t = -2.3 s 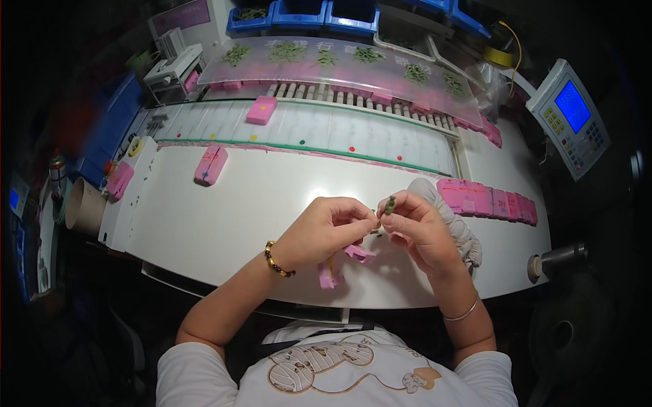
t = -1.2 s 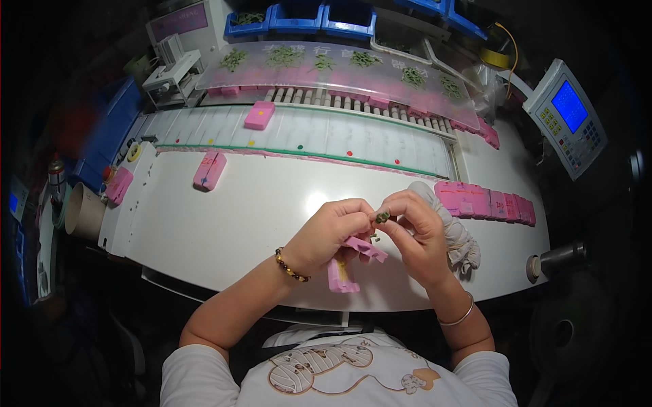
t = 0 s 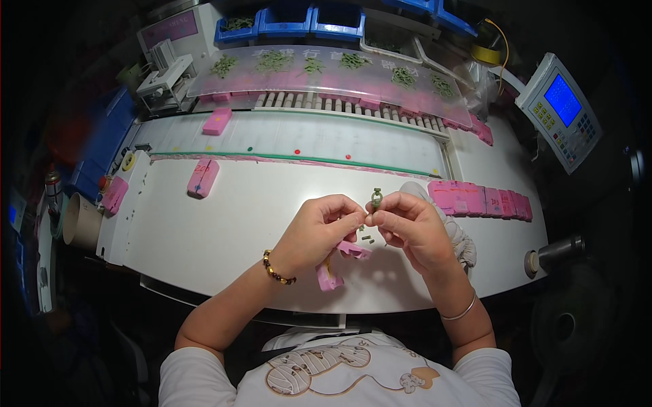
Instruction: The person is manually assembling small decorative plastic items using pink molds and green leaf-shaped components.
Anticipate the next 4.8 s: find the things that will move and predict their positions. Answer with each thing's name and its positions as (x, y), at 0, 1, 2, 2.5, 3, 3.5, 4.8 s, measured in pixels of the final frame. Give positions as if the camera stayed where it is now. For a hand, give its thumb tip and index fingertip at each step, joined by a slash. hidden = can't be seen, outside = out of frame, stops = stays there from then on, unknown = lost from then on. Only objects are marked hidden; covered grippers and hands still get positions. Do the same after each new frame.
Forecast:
small green molded piece: (376, 200) (366, 202) (367, 205) (365, 208) (364, 213) (323, 198) hidden
pink two-part rubber mold: (338, 261) (336, 257) (339, 255) (335, 257) (335, 258) (288, 243) (334, 211)
gray tied cloth pouch: (454, 232) (454, 232) (454, 232) (454, 232) (454, 232) (454, 232) (425, 195)
left hand: (363, 217)/(364, 221) (355, 214)/(355, 210) (356, 216)/(355, 203) (353, 216)/(356, 208) (353, 221)/(353, 212) (311, 211)/(311, 208) (334, 168)/(349, 173)
right hand: (376, 216)/(374, 210) (385, 213)/(385, 201) (384, 215)/(388, 207) (385, 213)/(386, 207) (383, 215)/(384, 207) (385, 220)/(386, 208) (431, 224)/(416, 179)

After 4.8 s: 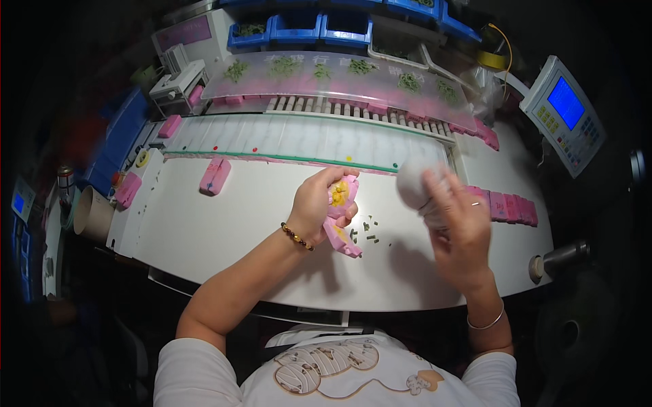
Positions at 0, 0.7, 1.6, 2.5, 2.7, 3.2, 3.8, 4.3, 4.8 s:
pink two-part rubber mold: (340, 212) (328, 218) (373, 263) (373, 199) (372, 233) (373, 229) (345, 232) (355, 246) (347, 216)
gray tied cloth pouch: (426, 195) (388, 234) (428, 234) stops
left hand: (341, 170)/(355, 175) (331, 167)/(331, 166) (350, 285)/(365, 250) (362, 226)/(357, 198) (361, 252)/(357, 226) (364, 256)/(357, 219) (339, 190)/(359, 207) (358, 211)/(359, 223) (326, 186)/(353, 196)
right hand: (434, 226)/(419, 181) (402, 258)/(375, 228) (384, 262)/(384, 238) (375, 227)/(392, 180) (368, 250)/(372, 211) (371, 252)/(375, 206) (370, 231)/(378, 211) (374, 227)/(382, 220) (407, 205)/(400, 204)

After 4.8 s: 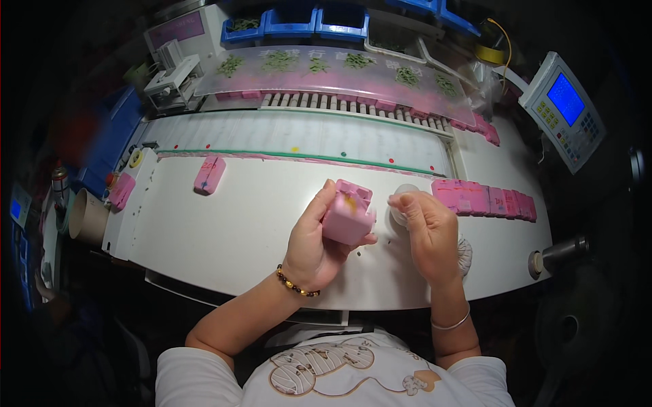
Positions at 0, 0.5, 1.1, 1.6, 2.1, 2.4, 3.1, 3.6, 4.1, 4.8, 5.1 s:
pink two-part rubber mold: (347, 214) (381, 211) (355, 194) (256, 119) (162, 125) stops
pink rubber mold half with yellow cavity: (209, 175) (209, 175) (209, 175) (209, 175) (289, 200) (364, 224) (375, 228) (369, 227) (352, 249) (309, 200) (310, 205)
pink rubber mold half with green insert: (209, 178) (209, 178) (209, 178) (209, 178) (292, 202) (367, 227) (377, 228) (371, 229) (359, 248) (365, 225) (351, 236)
left hand: (324, 182)/(352, 192) (364, 229)/(362, 208) (356, 229)/(356, 207) (270, 126)/(248, 118) (297, 221)/(286, 175) (358, 242)/(359, 217) (371, 250)/(366, 254) (327, 213)/(321, 208) (354, 268)/(341, 241) (296, 190)/(316, 185) (292, 177)/(317, 190)
right hand: (407, 201)/(399, 200) (370, 237)/(382, 217) (386, 221)/(400, 172) (373, 242)/(378, 203) (349, 250)/(353, 207) (359, 244)/(364, 199) (387, 231)/(366, 204) (402, 219)/(370, 197) (355, 269)/(355, 228) (369, 231)/(378, 196) (365, 242)/(364, 208)

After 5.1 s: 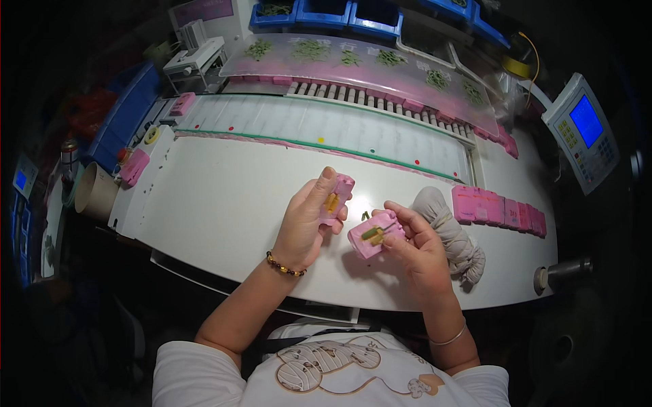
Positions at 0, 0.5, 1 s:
pink rubber mold half with yellow cavity: (335, 198) (330, 207) (318, 215)
pink rubber mold half with green insert: (375, 234) (386, 225) (375, 222)
left hand: (320, 168)/(341, 184) (342, 187)/(328, 183) (369, 185)/(389, 211)
right hand: (386, 240)/(387, 207) (398, 229)/(397, 192) (392, 227)/(397, 190)

